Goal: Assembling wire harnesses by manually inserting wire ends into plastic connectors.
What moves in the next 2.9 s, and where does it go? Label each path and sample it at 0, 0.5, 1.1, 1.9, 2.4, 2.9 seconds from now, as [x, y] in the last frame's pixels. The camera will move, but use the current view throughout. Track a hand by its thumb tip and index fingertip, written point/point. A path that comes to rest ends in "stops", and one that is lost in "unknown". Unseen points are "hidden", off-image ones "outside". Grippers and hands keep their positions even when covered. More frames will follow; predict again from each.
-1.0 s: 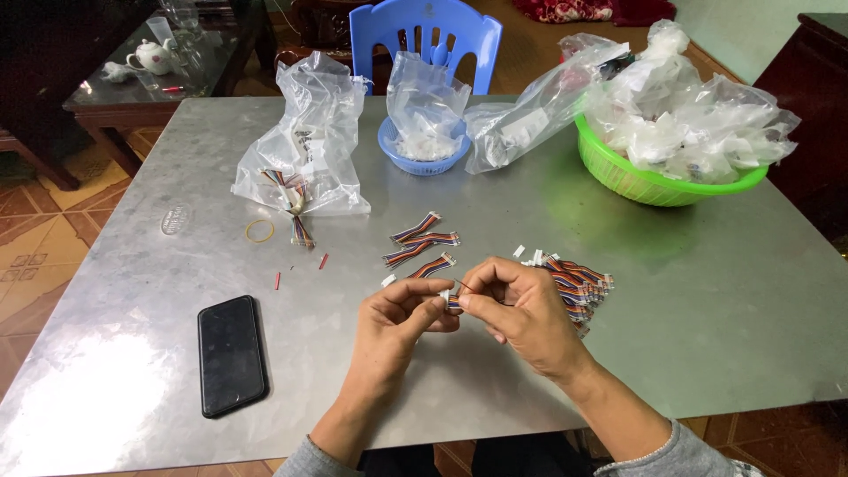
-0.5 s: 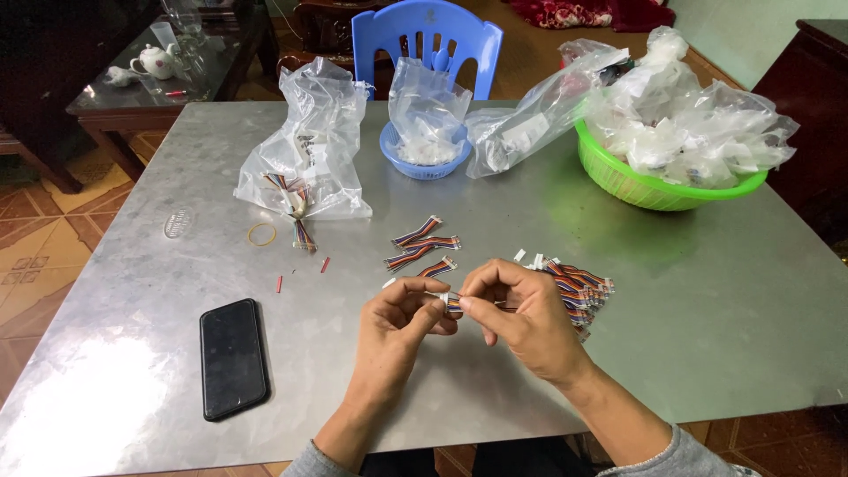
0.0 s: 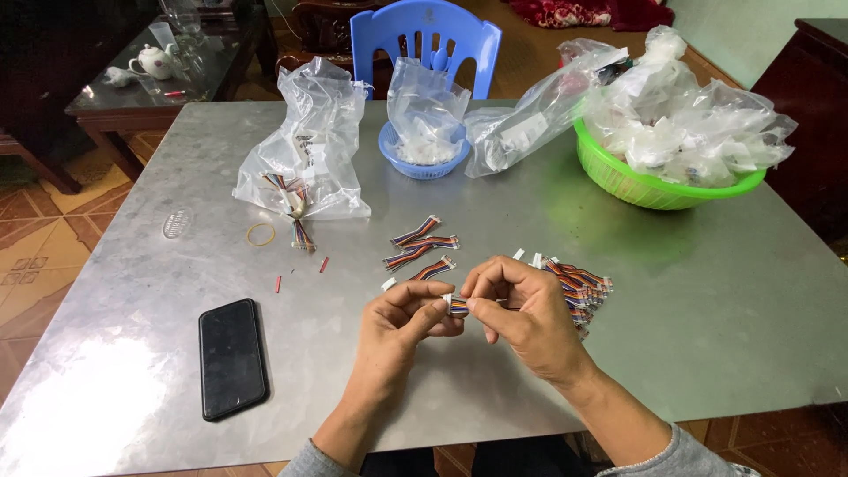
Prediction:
multicolored wire harness with white connector: [457, 306] [457, 305] [455, 305] [464, 302] [538, 307] hidden
left hand: [446, 303]/[449, 293] [447, 304]/[451, 291] [445, 302]/[453, 289] [440, 309]/[448, 293] [409, 342]/[419, 308] [432, 322]/[420, 333]
right hand: [470, 302]/[481, 313] [470, 303]/[481, 313] [464, 301]/[470, 310] [454, 310]/[461, 315] [524, 267]/[532, 265] [436, 269]/[420, 267]

